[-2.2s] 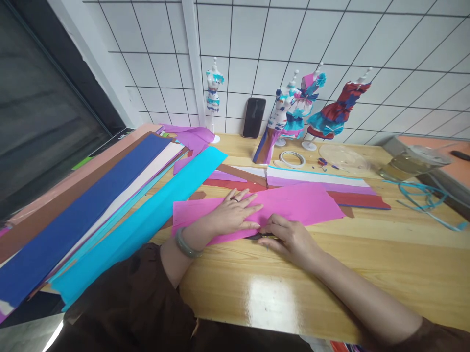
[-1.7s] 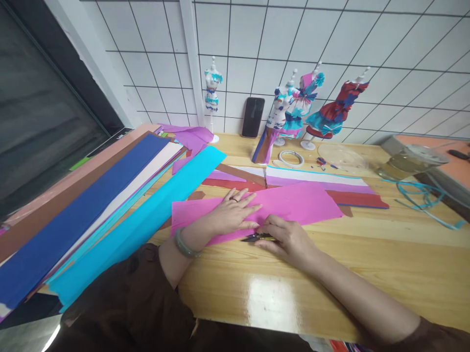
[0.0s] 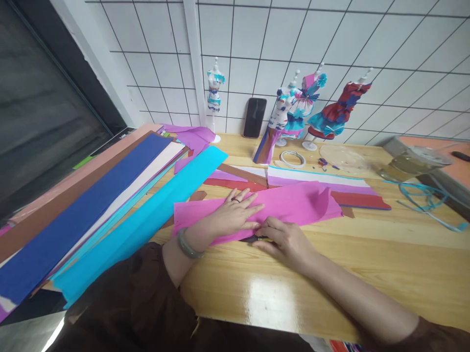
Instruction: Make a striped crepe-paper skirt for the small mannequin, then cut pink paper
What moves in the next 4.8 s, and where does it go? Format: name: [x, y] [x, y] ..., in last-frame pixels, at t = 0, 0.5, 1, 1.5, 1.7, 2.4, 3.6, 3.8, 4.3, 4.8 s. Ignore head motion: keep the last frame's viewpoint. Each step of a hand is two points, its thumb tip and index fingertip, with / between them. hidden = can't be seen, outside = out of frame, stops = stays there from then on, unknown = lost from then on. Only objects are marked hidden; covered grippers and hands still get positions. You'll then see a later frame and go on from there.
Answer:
metal thread snips with yellow handle: [258, 238] [287, 235] [335, 197] [362, 190] [374, 190] [305, 219] [311, 230] [308, 230] [301, 230] [293, 229]
pink crepe paper sheet: [266, 207] [266, 210] [262, 210] [275, 208] [287, 213] [298, 204] [294, 204] stops
left hand: [260, 227]/[264, 208] [262, 229]/[264, 206] [262, 227]/[264, 206] [264, 224]/[266, 206] [264, 229]/[268, 213] [267, 234]/[273, 221] [267, 239]/[270, 228] [263, 231]/[268, 228] [266, 226]/[268, 222] [263, 225]/[269, 219]
right hand: [256, 245]/[254, 236] [281, 249]/[280, 232] [325, 201]/[332, 194] [352, 193]/[354, 188] [366, 191]/[368, 189] [301, 220]/[305, 223] [307, 235]/[313, 235] [304, 235]/[311, 235] [297, 235]/[303, 233] [291, 233]/[295, 232]

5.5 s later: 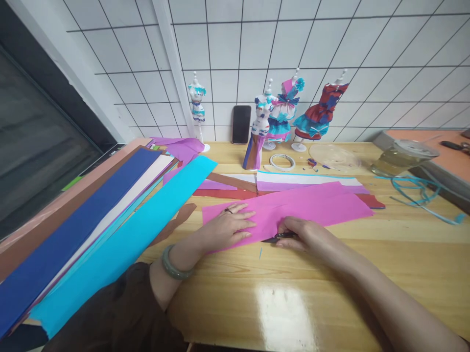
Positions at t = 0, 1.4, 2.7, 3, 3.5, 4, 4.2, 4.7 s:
metal thread snips with yellow handle: [280, 237] [277, 237] [267, 241] [267, 242] [264, 242] [263, 243] stops
right hand: [276, 241]/[281, 239] [274, 243]/[281, 240] [264, 248]/[270, 244] [264, 247]/[270, 244] [260, 248]/[266, 243] [259, 249]/[267, 245] [257, 249]/[265, 246] [255, 251]/[261, 244]

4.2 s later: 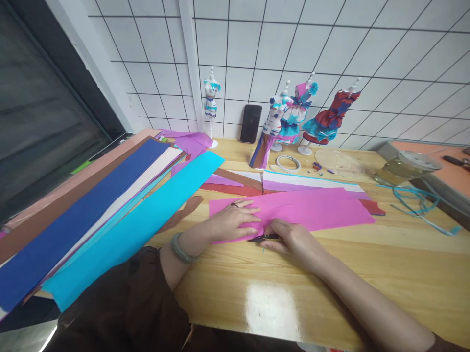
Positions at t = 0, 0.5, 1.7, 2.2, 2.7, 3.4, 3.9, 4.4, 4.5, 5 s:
metal thread snips with yellow handle: [266, 238] [264, 238] [260, 239] [257, 239] [258, 240] [256, 240] [255, 241] [251, 241] stops
left hand: [258, 234]/[263, 227] [258, 234]/[263, 227] [257, 233]/[263, 225] [256, 231]/[263, 222] [253, 225]/[259, 218] [256, 224]/[260, 220] unknown
right hand: [262, 243]/[269, 240] [260, 244]/[265, 239] [255, 245]/[261, 238] [253, 243]/[257, 238] [254, 245]/[261, 239] [252, 245]/[259, 239] [252, 247]/[259, 241] [248, 247]/[255, 241] [248, 247]/[255, 242] [245, 251]/[254, 243]

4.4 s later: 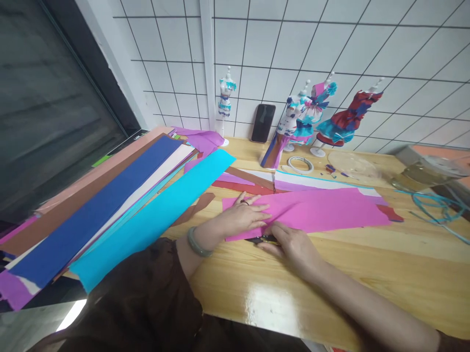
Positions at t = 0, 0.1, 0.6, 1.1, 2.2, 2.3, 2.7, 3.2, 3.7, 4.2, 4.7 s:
metal thread snips with yellow handle: [263, 239] [263, 239] [261, 240] [260, 240] [254, 240] [254, 240] [252, 240] [249, 241] [246, 241] [242, 242] [240, 243]
right hand: [260, 244]/[267, 239] [260, 244]/[267, 240] [257, 248]/[265, 241] [256, 246]/[263, 240] [252, 245]/[257, 241] [251, 245]/[258, 241] [247, 245]/[254, 241] [245, 247]/[251, 240] [242, 247]/[248, 240] [238, 247]/[247, 242] [237, 246]/[246, 244]

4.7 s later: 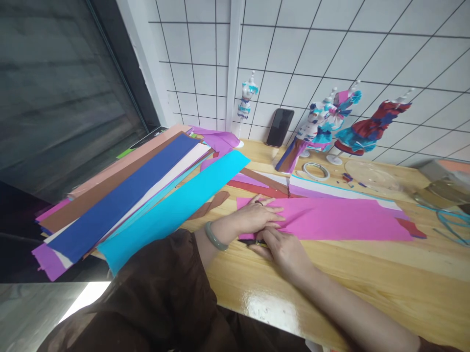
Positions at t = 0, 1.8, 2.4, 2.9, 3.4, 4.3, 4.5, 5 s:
metal thread snips with yellow handle: [253, 242] [328, 276] stops
pink crepe paper sheet: [318, 219] [318, 218] [318, 218] [318, 218] [309, 216] [310, 206] [310, 207] [306, 216]
pink crepe paper strip: hidden hidden hidden hidden hidden [314, 228] [315, 229] [337, 268]
left hand: [279, 227]/[284, 222] [282, 220]/[283, 215] [281, 220]/[282, 217] [281, 222]/[282, 214] [279, 228]/[276, 213] [279, 220]/[273, 219] [278, 217]/[272, 217] [282, 248]/[279, 241]

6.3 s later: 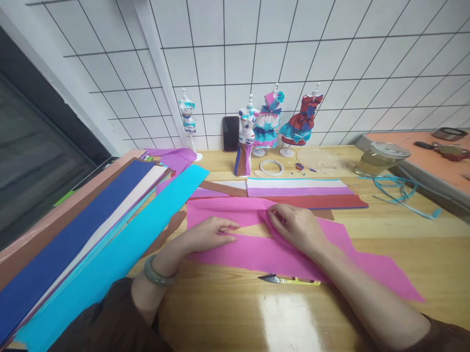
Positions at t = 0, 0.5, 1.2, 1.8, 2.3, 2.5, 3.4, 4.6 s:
pink crepe paper sheet: [263, 211] [250, 208] [250, 210] [254, 210] [225, 146] [196, 136] [189, 163] [189, 163]
pink crepe paper strip: [289, 258] [285, 253] [282, 257] [288, 264] [269, 265] [263, 262] [269, 249] [278, 232]
left hand: [236, 241]/[240, 228] [235, 231]/[239, 233] [231, 231]/[234, 231] [237, 246]/[240, 246] [239, 253]/[243, 244] [238, 251]/[244, 241] [230, 233]/[235, 225] [222, 228]/[226, 215]
right hand: [273, 213]/[271, 217] [257, 227]/[249, 213] [263, 224]/[255, 212] [262, 215]/[257, 213] [225, 150]/[221, 145] [189, 141]/[184, 136] [279, 247]/[273, 244] unknown

